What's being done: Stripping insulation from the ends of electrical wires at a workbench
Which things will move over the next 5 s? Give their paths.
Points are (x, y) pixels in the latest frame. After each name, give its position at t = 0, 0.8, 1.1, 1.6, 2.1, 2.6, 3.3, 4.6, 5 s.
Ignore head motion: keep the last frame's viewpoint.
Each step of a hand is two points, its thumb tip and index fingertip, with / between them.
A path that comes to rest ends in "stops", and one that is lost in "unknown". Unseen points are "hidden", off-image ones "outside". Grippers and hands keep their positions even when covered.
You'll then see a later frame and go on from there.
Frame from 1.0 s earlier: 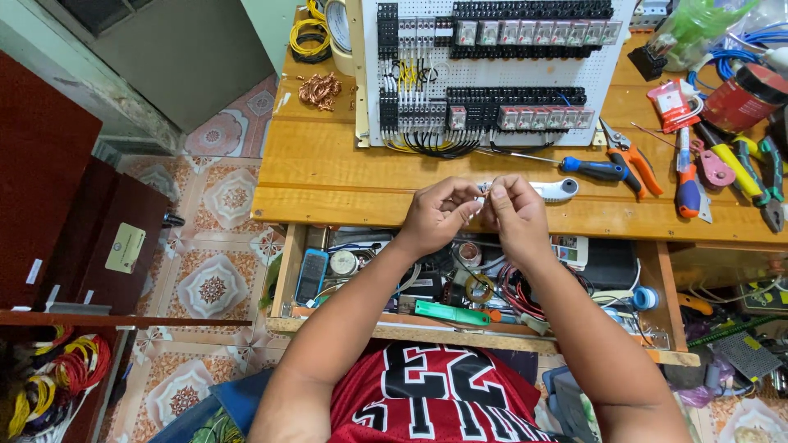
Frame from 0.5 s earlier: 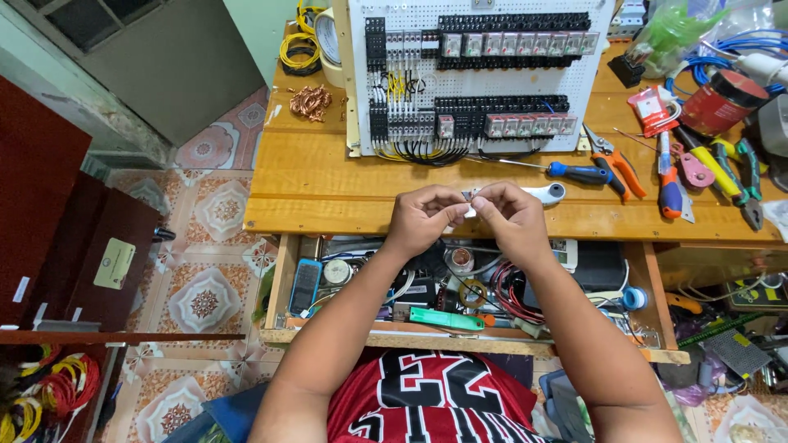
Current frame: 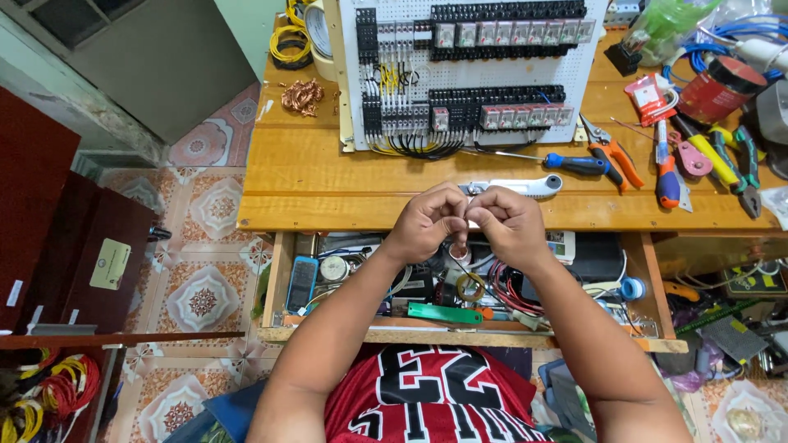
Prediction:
thin black wire with white sleeve: (453, 250) (450, 218) (446, 221) (446, 221) (447, 222) (452, 223) (446, 225) (471, 211) (463, 222)
left hand: (472, 220)/(465, 220) (403, 157)/(402, 163) (292, 111)/(291, 115) (344, 166)/(342, 153) (426, 197)/(421, 193) (329, 161)/(328, 162) (303, 174)/(254, 123) (473, 196)/(477, 181) (466, 209)/(471, 204)
right hand: (469, 207)/(470, 209) (501, 176)/(500, 180) (502, 177)/(504, 187) (495, 177)/(493, 180) (484, 185)/(486, 187) (485, 186)/(486, 189) (483, 189)/(486, 194) (485, 187)/(485, 188) (470, 199)/(473, 197)

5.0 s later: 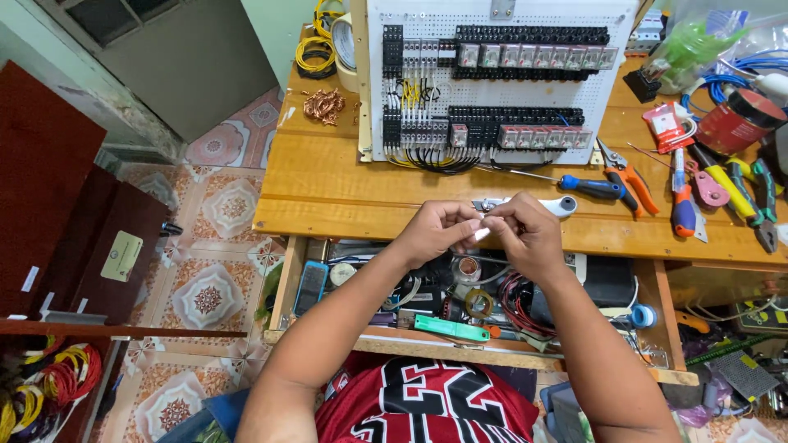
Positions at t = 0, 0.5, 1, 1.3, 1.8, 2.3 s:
thin black wire with white sleeve: (475, 239) (465, 236) (474, 245) (474, 253) (487, 262) (479, 244)
left hand: (479, 226)/(484, 221) (468, 214)/(467, 209) (473, 227)/(472, 216) (476, 224)/(471, 224) (475, 224)/(471, 229) (461, 205)/(459, 209)
right hand: (484, 216)/(487, 214) (475, 222)/(479, 221) (480, 221)/(477, 220) (477, 223)/(475, 217) (482, 214)/(482, 212) (471, 191)/(470, 193)

